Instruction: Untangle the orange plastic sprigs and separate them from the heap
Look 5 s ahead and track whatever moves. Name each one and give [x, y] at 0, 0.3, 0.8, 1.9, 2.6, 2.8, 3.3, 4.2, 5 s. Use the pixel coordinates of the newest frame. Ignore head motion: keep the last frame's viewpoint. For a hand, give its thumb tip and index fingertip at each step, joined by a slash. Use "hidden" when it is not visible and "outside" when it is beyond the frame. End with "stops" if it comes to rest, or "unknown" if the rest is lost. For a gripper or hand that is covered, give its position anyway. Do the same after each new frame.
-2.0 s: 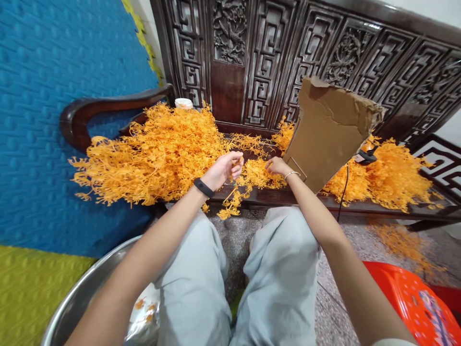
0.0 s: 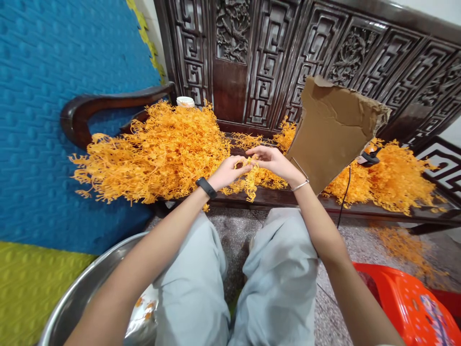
orange plastic branching sprig: [245, 183] [246, 186] [244, 203] [212, 212] [235, 197] [238, 192] [233, 195] [231, 191] [236, 192]
left hand: [254, 168]/[247, 172] [256, 173]/[247, 173] [253, 171]/[248, 173] [237, 153]/[222, 166] [256, 165]/[239, 173] [256, 167]/[242, 175] [252, 169]/[239, 174] [244, 170]/[235, 174] [252, 168]/[244, 172]
right hand: [252, 164]/[246, 156] [251, 166]/[252, 166] [252, 163]/[256, 166] [254, 153]/[260, 156] [261, 162]/[259, 160] [264, 168]/[261, 165] [258, 161]/[257, 160] [251, 173]/[251, 171] [247, 164]/[252, 160]

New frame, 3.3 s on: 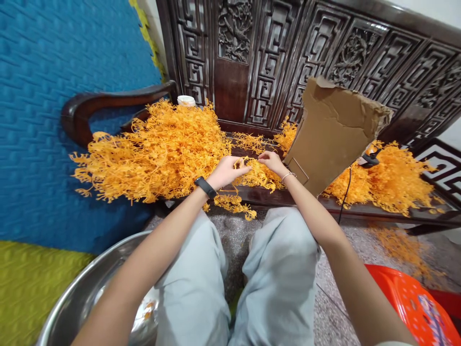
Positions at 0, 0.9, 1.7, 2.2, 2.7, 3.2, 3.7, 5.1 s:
left hand: [254, 169]/[241, 174] [246, 170]/[237, 174] [254, 169]/[246, 172] [252, 163]/[249, 163] [247, 165]/[247, 168] [250, 158]/[249, 160] [249, 163]/[247, 163] [253, 172]/[249, 173]
right hand: [259, 161]/[258, 160] [253, 173]/[253, 171] [250, 164]/[254, 160] [249, 164]/[251, 161] [250, 159]/[254, 162] [250, 153]/[253, 157] [255, 151]/[258, 157] [262, 166]/[260, 166]

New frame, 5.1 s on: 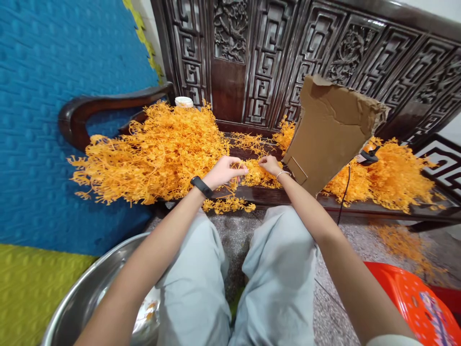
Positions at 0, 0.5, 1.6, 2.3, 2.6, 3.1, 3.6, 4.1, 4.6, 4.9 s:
orange plastic branching sprig: [229, 197] [226, 196] [227, 195] [234, 195] [241, 199] [240, 213] [234, 199] [229, 205] [233, 201] [230, 199]
left hand: [251, 172]/[246, 173] [242, 167]/[240, 170] [249, 165]/[247, 169] [256, 164]/[246, 172] [250, 155]/[241, 168] [231, 135]/[220, 158] [235, 138]/[225, 159] [244, 146]/[235, 161] stops
right hand: [260, 165]/[258, 166] [252, 146]/[245, 157] [241, 159]/[247, 159] [249, 160]/[254, 163] [247, 160]/[250, 164] [258, 141]/[265, 147] [262, 153]/[265, 154] [260, 165]/[256, 165] stops

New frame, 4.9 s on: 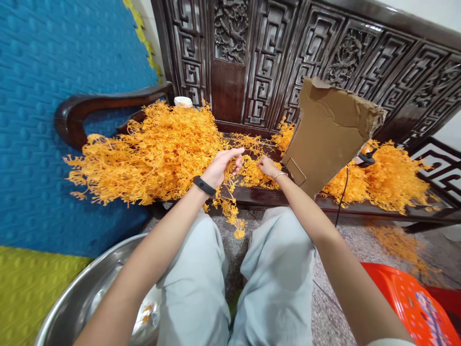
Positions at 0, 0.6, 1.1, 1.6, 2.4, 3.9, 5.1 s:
orange plastic branching sprig: [229, 200] [231, 200] [234, 201] [237, 215] [228, 207] [242, 188] [233, 202]
left hand: [245, 150]/[236, 165] [241, 150]/[241, 160] [243, 151]/[235, 165] [237, 140]/[228, 162] [240, 144]/[231, 163] [251, 167]/[254, 144] [217, 143]/[234, 144]
right hand: [261, 167]/[256, 168] [244, 148]/[236, 156] [242, 161]/[245, 164] [249, 152]/[252, 158] [254, 150]/[254, 150] [253, 149]/[253, 151] [259, 170]/[259, 172]

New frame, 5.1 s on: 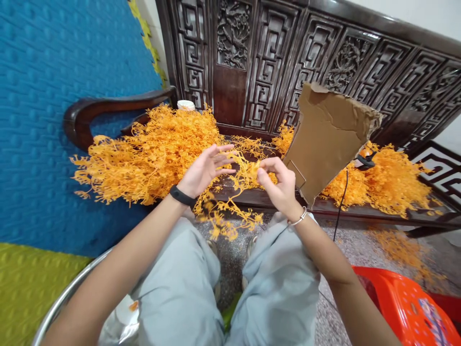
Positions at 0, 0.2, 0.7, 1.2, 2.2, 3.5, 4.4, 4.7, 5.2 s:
orange plastic branching sprig: [232, 202] [231, 206] [229, 201] [239, 195] [249, 196] [231, 206] [231, 204] [226, 199] [188, 206]
left hand: [218, 145]/[234, 145] [216, 149]/[229, 149] [246, 182]/[244, 170] [248, 171]/[244, 174] [248, 170]/[250, 170] unknown
right hand: [258, 171]/[258, 173] [256, 169]/[257, 170] [247, 178]/[250, 169] [252, 162]/[257, 161] [247, 167]/[251, 162] [234, 167]/[239, 166] [240, 157]/[243, 160] [234, 157]/[239, 160] [272, 128]/[269, 137]

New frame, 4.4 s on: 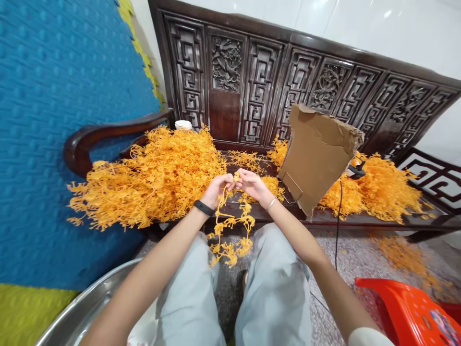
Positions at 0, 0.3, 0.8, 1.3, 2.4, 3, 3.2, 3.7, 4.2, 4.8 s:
orange plastic branching sprig: [232, 223] [227, 218] [190, 230] [250, 194] [260, 206] [249, 195] [251, 199] [245, 217] [237, 212] [242, 211]
left hand: [233, 180]/[227, 187] [226, 178]/[220, 185] [215, 157]/[207, 173] [243, 182]/[240, 186] [249, 170]/[253, 182] [248, 177]/[252, 173] [247, 176]/[252, 172] [251, 167]/[251, 168] [254, 187]/[254, 188] [255, 176]/[251, 184]
right hand: [238, 176]/[242, 178] [233, 175]/[238, 178] [268, 147]/[265, 155] [263, 178]/[265, 177] [257, 172]/[255, 173] [237, 209]/[237, 193] [247, 199]/[243, 191] [254, 184]/[249, 182] [254, 183]/[254, 178] [257, 182]/[258, 181]

